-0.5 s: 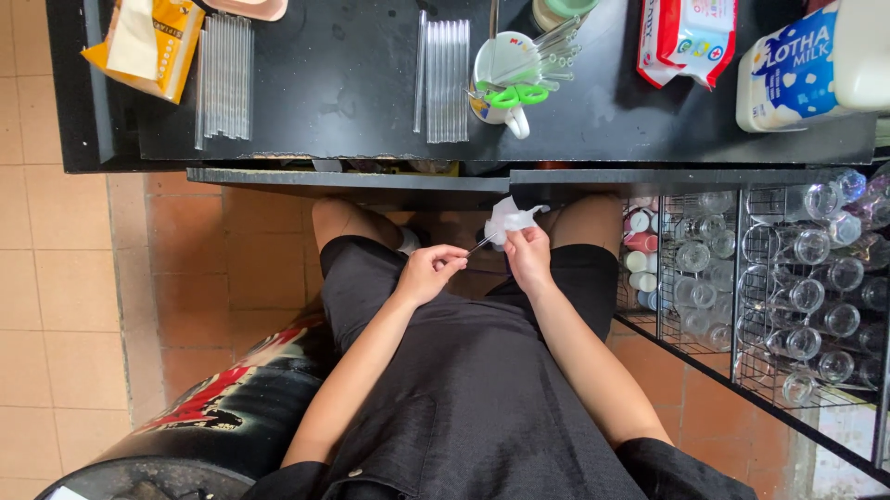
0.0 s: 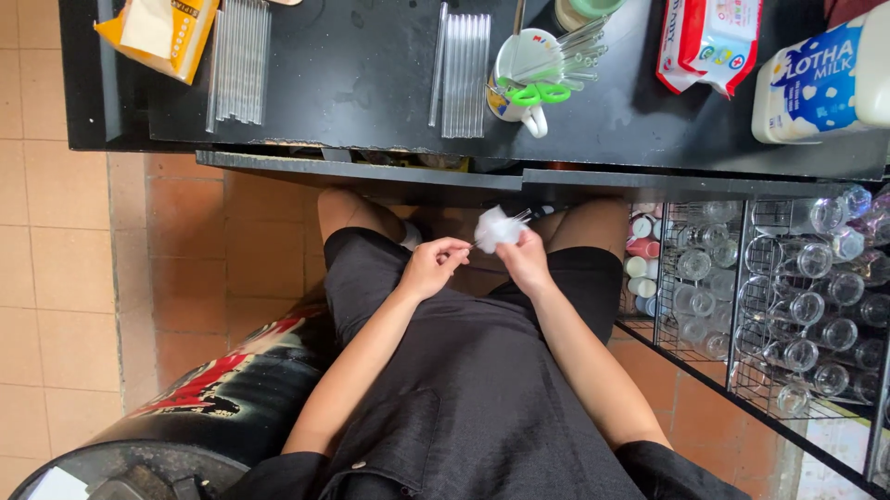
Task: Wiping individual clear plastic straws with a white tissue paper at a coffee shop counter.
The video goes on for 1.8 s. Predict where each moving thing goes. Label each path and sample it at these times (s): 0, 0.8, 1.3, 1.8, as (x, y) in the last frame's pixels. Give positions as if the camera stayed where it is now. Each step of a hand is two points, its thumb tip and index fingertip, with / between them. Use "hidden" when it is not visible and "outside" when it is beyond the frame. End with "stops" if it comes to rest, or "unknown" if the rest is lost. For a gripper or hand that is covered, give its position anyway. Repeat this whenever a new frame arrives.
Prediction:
white tissue paper: (498, 229) (526, 215) (509, 222) (505, 224)
right hand: (498, 246)/(492, 228) (526, 221)/(523, 212) (511, 229)/(510, 215) (504, 242)/(497, 221)

